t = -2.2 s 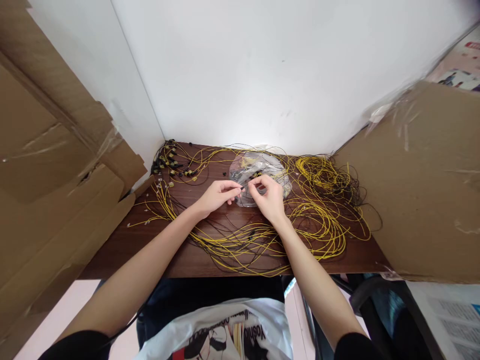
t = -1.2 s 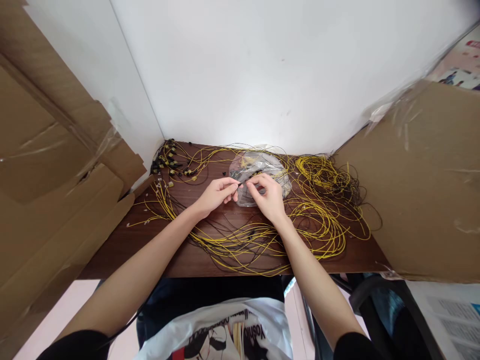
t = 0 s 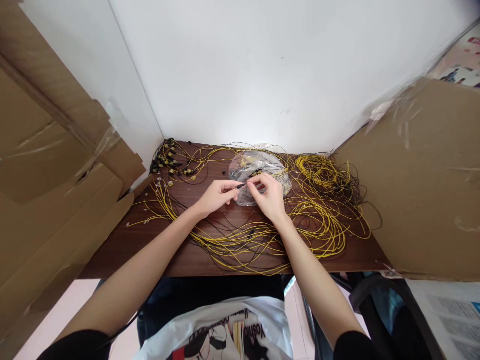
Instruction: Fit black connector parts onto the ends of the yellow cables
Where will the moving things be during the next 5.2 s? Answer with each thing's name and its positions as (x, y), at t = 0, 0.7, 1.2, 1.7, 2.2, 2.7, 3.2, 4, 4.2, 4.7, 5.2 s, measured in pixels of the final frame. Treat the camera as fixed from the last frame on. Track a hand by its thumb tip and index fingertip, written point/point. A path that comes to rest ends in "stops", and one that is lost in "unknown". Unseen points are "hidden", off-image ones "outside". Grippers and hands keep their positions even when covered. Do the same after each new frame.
left hand: (242, 193)/(247, 188) (241, 193)/(242, 199) (243, 196)/(241, 203) (244, 199)/(245, 200) (243, 188)/(242, 201) (243, 191)/(246, 195) (243, 192)/(244, 198) (243, 189)/(241, 203) stops

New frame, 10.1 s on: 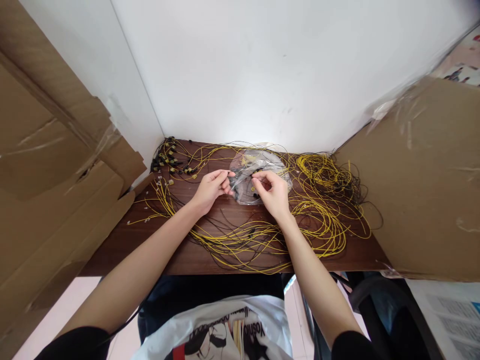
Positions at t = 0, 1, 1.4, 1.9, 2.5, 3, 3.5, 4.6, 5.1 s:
yellow and black cable: (235, 175) (228, 161) (217, 150) (228, 164) (232, 169) (233, 170) (238, 175) (241, 184) (238, 183)
black connector sleeve: (253, 177) hidden hidden hidden (263, 172) (273, 170) (267, 169) (245, 183) (243, 183)
left hand: (231, 171)/(235, 176) (216, 160)/(221, 163) (203, 150)/(208, 157) (221, 163)/(226, 166) (226, 168)/(231, 170) (228, 169)/(231, 172) (235, 178)/(239, 177) (241, 186)/(243, 187) (239, 186)/(241, 181)
right hand: (255, 179)/(252, 179) (301, 164)/(300, 163) (320, 167)/(315, 167) (283, 167)/(282, 164) (269, 175)/(267, 171) (279, 170)/(277, 168) (276, 169)/(269, 167) (250, 184)/(247, 184) (248, 184)/(246, 185)

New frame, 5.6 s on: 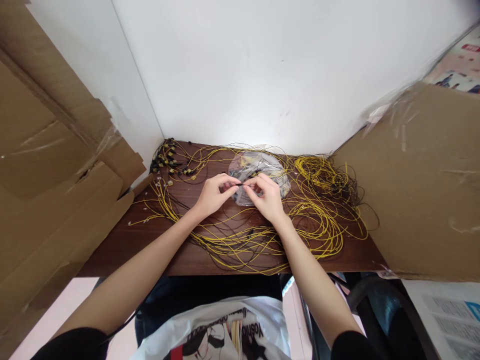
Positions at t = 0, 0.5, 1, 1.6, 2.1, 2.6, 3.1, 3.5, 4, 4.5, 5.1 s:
right hand: (246, 187)/(244, 187) (244, 189)/(242, 189) (245, 187)/(243, 189) (249, 184)/(247, 185) (248, 185)/(244, 187) (244, 187)/(242, 184) (249, 183)/(247, 183) (246, 185)/(244, 186) (248, 185)/(246, 185) (245, 188)/(242, 190) (254, 180)/(251, 182)

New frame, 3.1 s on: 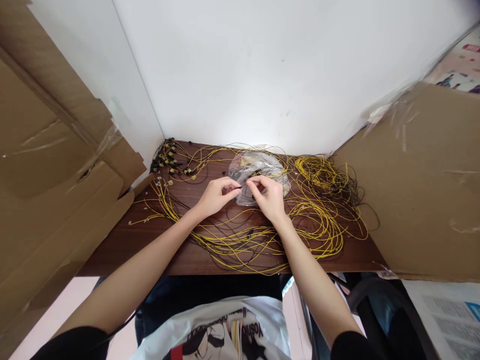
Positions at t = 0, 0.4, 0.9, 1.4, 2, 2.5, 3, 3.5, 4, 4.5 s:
yellow and black cable: (239, 188) (239, 188) (238, 188) (239, 187) (240, 181) (243, 188) (234, 173) (227, 164) (224, 164) (229, 176)
black connector sleeve: (245, 185) (242, 187) (244, 186) (242, 187) (248, 179) (256, 173) (269, 167) (270, 166) (242, 191) (247, 188)
left hand: (241, 191)/(241, 191) (241, 192)/(242, 191) (241, 192)/(242, 192) (240, 191)/(242, 190) (239, 189)/(241, 182) (241, 193)/(240, 198) (229, 177)/(230, 180) (219, 170)/(222, 168) (219, 169)/(221, 167) (226, 173)/(229, 175)
right hand: (249, 183)/(247, 183) (247, 185)/(244, 186) (248, 184)/(246, 185) (245, 188)/(242, 190) (254, 179)/(251, 182) (263, 174)/(261, 175) (277, 170)/(275, 172) (278, 168)/(276, 171) (245, 197)/(246, 191) (250, 192)/(249, 190)

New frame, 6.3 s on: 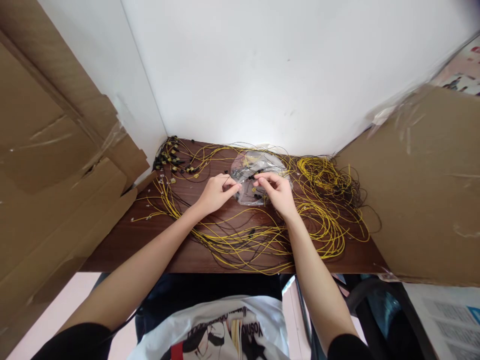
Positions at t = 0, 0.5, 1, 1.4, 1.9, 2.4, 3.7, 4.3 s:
yellow and black cable: (240, 184) (234, 173) (232, 169) (238, 183) (239, 187) (243, 185) (240, 190) (241, 190)
black connector sleeve: (253, 177) (259, 174) (254, 177) (241, 183) (242, 186) (250, 180) (244, 187) (245, 187)
left hand: (240, 187)/(239, 193) (229, 170)/(236, 186) (229, 175)/(230, 170) (235, 183)/(237, 179) (239, 189)/(242, 187) (240, 189)/(245, 187) (241, 192)/(243, 191) (242, 193)/(244, 192)
right hand: (259, 178)/(254, 178) (264, 176)/(264, 174) (264, 177)/(258, 173) (246, 193)/(242, 191) (247, 189)/(243, 188) (255, 179)/(253, 179) (245, 187)/(244, 184) (248, 184)/(248, 185)

